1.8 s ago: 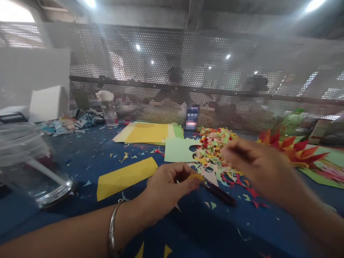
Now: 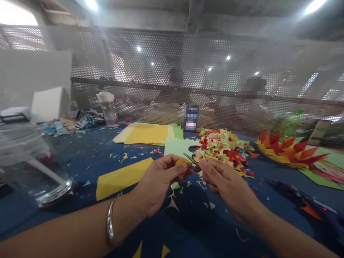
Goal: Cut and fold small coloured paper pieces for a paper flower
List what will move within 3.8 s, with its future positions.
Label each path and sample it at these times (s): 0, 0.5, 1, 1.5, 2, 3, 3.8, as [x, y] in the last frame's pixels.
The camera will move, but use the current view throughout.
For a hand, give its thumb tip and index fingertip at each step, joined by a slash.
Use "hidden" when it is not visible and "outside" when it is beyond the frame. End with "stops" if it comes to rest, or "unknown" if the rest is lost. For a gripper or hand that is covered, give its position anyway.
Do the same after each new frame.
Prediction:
dark thread snips: [196, 164] [196, 165] [195, 165] [195, 165] [196, 166] [196, 165] [198, 171]
small yellow paper piece: [184, 163] [183, 161] [182, 161] [182, 161] [182, 162] [179, 165] [185, 181]
left hand: [191, 164]/[189, 166] [189, 161]/[188, 164] [189, 162]/[189, 164] [190, 162]/[191, 164] [189, 163]/[188, 167] [189, 168]/[188, 173] [190, 191]/[189, 188]
right hand: [201, 161]/[206, 177] [199, 164]/[203, 179] [199, 165]/[205, 180] [199, 164]/[208, 180] [198, 165]/[207, 181] [198, 167]/[206, 182] [192, 179]/[194, 179]

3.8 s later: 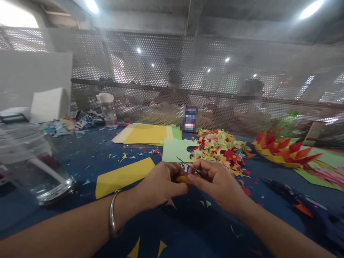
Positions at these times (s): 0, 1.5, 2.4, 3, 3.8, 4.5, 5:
small yellow paper piece: [182, 179] [185, 167] [182, 164] [182, 160] [183, 161] [183, 162] [183, 166]
left hand: [187, 188]/[186, 186] [188, 164]/[187, 170] [187, 164]/[187, 167] [186, 162]/[186, 165] [186, 162]/[185, 167] stops
right hand: [189, 177]/[191, 178] [196, 165]/[195, 177] [192, 171]/[196, 178] [192, 170]/[198, 180] [193, 170]/[198, 181] [193, 169]/[200, 181] [194, 170]/[205, 181]

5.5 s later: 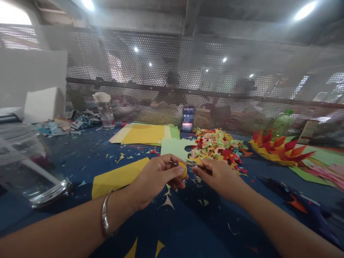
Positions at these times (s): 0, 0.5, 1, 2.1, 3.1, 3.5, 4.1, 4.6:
dark thread snips: [197, 166] [196, 176] hidden hidden hidden hidden hidden hidden
left hand: [187, 167]/[187, 168] [187, 167]/[183, 168] [191, 172]/[184, 168] [184, 167]/[179, 170] [187, 172]/[184, 168] [187, 169]/[183, 168] [187, 176]/[183, 170] [181, 172]/[182, 174]
right hand: [195, 169]/[206, 177] [195, 181]/[204, 183] [194, 171]/[191, 174] [195, 173]/[185, 167] [196, 175]/[185, 169] [193, 176]/[185, 171] [193, 174]/[190, 176] [192, 175]/[191, 179]

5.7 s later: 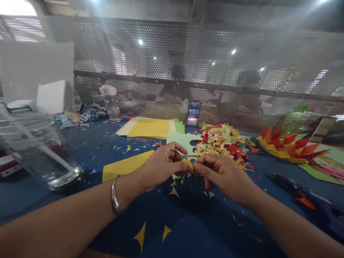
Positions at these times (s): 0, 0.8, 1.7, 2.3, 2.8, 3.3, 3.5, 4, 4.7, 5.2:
left hand: [190, 167]/[188, 156] [191, 164]/[187, 155] [194, 167]/[191, 160] [195, 167]/[192, 162] [194, 167]/[193, 163] [193, 167]/[190, 157] [192, 170]/[191, 162] [193, 166]/[189, 158] [189, 163]/[186, 155] [188, 164]/[187, 159]
right hand: [194, 166]/[197, 175] [198, 169]/[193, 169] [197, 167]/[196, 169] [196, 167]/[197, 169] [195, 166]/[198, 170] [195, 166]/[197, 171] [195, 166]/[197, 172] [195, 163]/[196, 169] [196, 165]/[199, 173] [196, 170]/[188, 168]

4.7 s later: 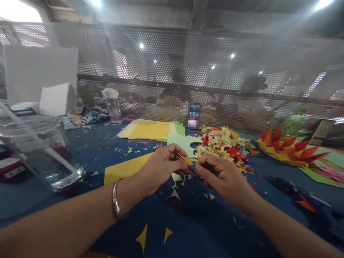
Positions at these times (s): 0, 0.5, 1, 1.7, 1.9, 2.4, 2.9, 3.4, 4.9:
small yellow paper piece: [189, 161] [189, 169] [193, 166] [193, 165] [192, 166] [192, 170] [192, 174] [193, 174] hidden
small light green paper piece: [176, 177] hidden hidden hidden hidden hidden [185, 176] [188, 172] [193, 172]
left hand: [190, 165]/[187, 157] [189, 166]/[188, 161] [189, 166]/[191, 164] [179, 169]/[184, 171] [187, 163]/[186, 171] [192, 172]/[193, 176] [187, 176]/[193, 171] [187, 181]/[194, 170] [191, 173]/[194, 177]
right hand: [197, 167]/[199, 175] [197, 172]/[189, 170] [196, 164]/[198, 170] [197, 166]/[199, 171] [197, 167]/[199, 173] [196, 173]/[195, 178] [196, 172]/[195, 175] [200, 173]/[196, 176] [196, 172]/[197, 176]

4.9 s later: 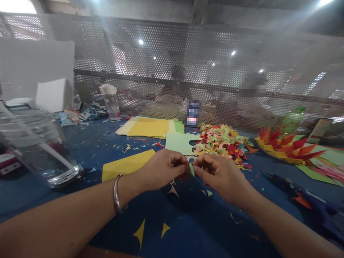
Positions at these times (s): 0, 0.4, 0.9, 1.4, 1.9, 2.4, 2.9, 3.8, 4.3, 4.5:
small light green paper piece: [191, 169] [191, 170] [192, 171] [192, 168] [191, 165] [189, 163] [191, 160] [190, 160] [196, 157] [193, 154]
left hand: [189, 170]/[192, 174] [193, 170]/[189, 174] [194, 169]/[189, 172] [194, 168]/[189, 172] [192, 163]/[187, 169] [192, 162]/[186, 170] [191, 160]/[189, 165] [193, 159]/[189, 159] [203, 159]/[195, 155] [200, 155]/[192, 150]
right hand: [194, 169]/[195, 173] [193, 169]/[194, 173] [193, 168]/[195, 173] [194, 168]/[196, 173] [194, 161]/[198, 171] [191, 165]/[196, 174] [192, 163]/[196, 173] [195, 160]/[198, 168] [202, 151]/[205, 161] [203, 150]/[203, 160]

